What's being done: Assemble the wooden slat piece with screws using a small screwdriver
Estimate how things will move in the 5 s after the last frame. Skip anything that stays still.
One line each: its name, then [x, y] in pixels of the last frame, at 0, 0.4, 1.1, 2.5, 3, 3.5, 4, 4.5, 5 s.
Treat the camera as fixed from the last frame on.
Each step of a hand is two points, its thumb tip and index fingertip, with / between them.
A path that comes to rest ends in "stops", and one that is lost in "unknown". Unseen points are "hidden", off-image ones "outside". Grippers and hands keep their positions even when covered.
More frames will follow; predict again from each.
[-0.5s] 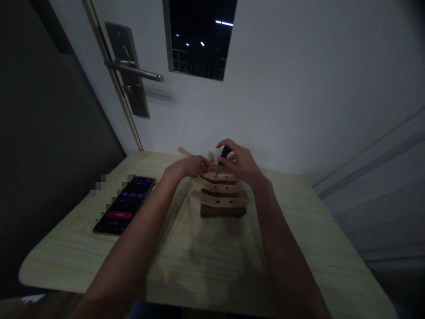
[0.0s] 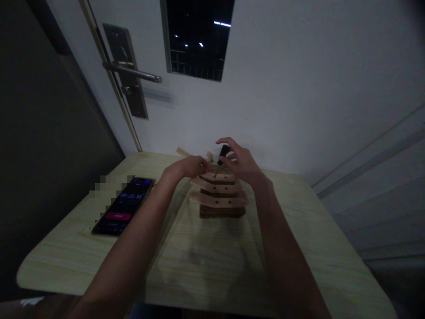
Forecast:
left hand: [206, 171]/[209, 173] [206, 171]/[209, 173] [208, 170]/[208, 171] [198, 162]/[206, 168] stops

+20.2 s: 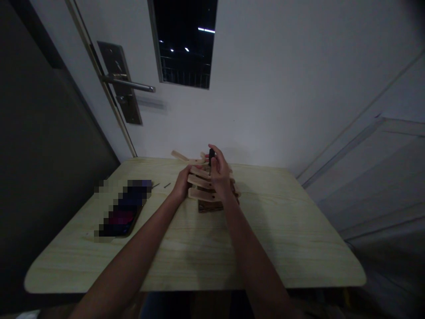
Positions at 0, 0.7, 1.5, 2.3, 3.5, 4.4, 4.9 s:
left hand: [194, 165]/[200, 168] [194, 166]/[201, 169] [194, 167]/[203, 169] [194, 171]/[196, 170] [201, 176]/[202, 173] stops
right hand: [213, 156]/[209, 147] [212, 159]/[210, 147] [209, 160]/[211, 148] [206, 160]/[207, 152] [205, 162]/[206, 151] [207, 162]/[206, 153] [204, 164]/[208, 154]

